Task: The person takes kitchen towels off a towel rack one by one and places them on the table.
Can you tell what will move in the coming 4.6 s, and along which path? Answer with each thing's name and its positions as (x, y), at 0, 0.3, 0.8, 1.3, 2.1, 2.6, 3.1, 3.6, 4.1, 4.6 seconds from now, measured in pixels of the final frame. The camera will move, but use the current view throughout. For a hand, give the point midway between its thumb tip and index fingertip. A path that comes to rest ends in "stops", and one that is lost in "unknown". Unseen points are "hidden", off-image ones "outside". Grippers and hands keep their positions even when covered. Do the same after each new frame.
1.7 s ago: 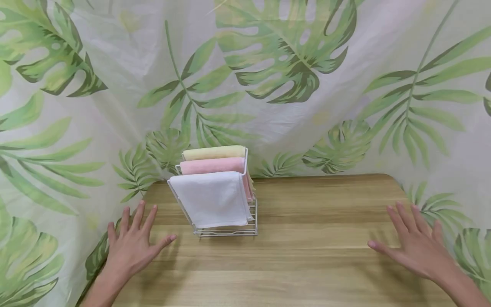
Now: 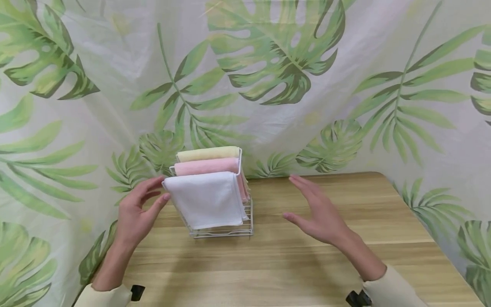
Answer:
right hand: (276, 195) (256, 186) (230, 179) (203, 175) (199, 179) (201, 179) (198, 180) (197, 175) (196, 175) (195, 171)

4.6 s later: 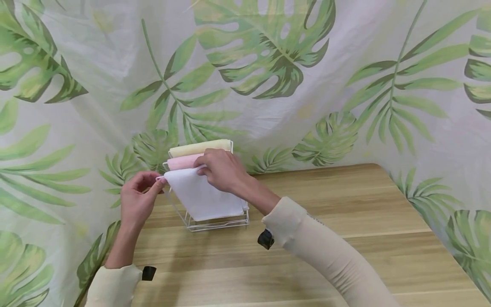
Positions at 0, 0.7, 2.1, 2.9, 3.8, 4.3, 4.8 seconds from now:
white towel: (205, 194) (204, 194) (187, 178) (227, 198) (265, 216) (277, 224) (280, 231)
right hand: (187, 170) (186, 173) (175, 152) (215, 170) (251, 195) (262, 201) (266, 208)

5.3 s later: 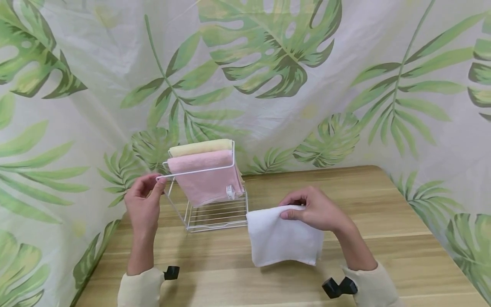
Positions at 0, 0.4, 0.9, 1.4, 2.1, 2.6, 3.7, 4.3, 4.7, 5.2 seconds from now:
white towel: (285, 236) (283, 232) (281, 222) (278, 216) (275, 216) (273, 219) stops
right hand: (270, 213) (270, 212) (271, 201) (268, 191) (265, 192) (263, 196) (241, 165) (223, 152) (208, 147) (195, 147)

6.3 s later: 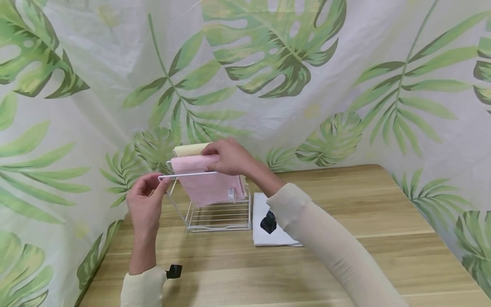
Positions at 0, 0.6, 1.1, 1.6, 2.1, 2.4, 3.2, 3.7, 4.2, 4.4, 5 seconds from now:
pink towel: (208, 179) (209, 179) (204, 170) (199, 162) (196, 145) (197, 134) (228, 128) (258, 127) (278, 129) (290, 136) (305, 163)
right hand: (195, 160) (196, 155) (192, 145) (189, 134) (188, 113) (194, 99) (228, 91) (256, 92) (282, 96) (288, 101) (300, 133)

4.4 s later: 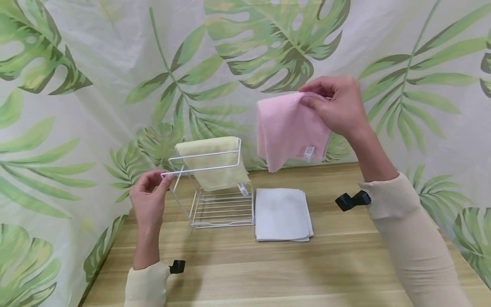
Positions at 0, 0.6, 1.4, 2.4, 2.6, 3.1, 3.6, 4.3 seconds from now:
pink towel: (292, 130) (307, 158) (327, 184) (350, 221) (353, 225) (354, 237) (343, 229) (336, 218)
right hand: (291, 96) (303, 128) (322, 159) (344, 196) (346, 202) (346, 209) (335, 201) (323, 188)

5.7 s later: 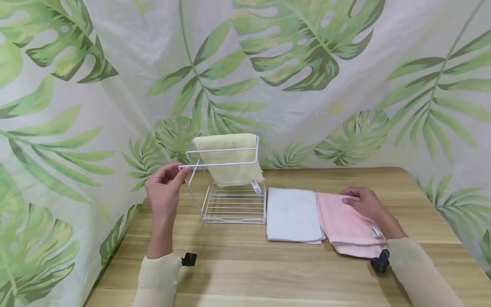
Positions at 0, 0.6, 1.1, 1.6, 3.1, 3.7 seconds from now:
right hand: (330, 196) (330, 190) (316, 169) (290, 150) (238, 129) (226, 132)

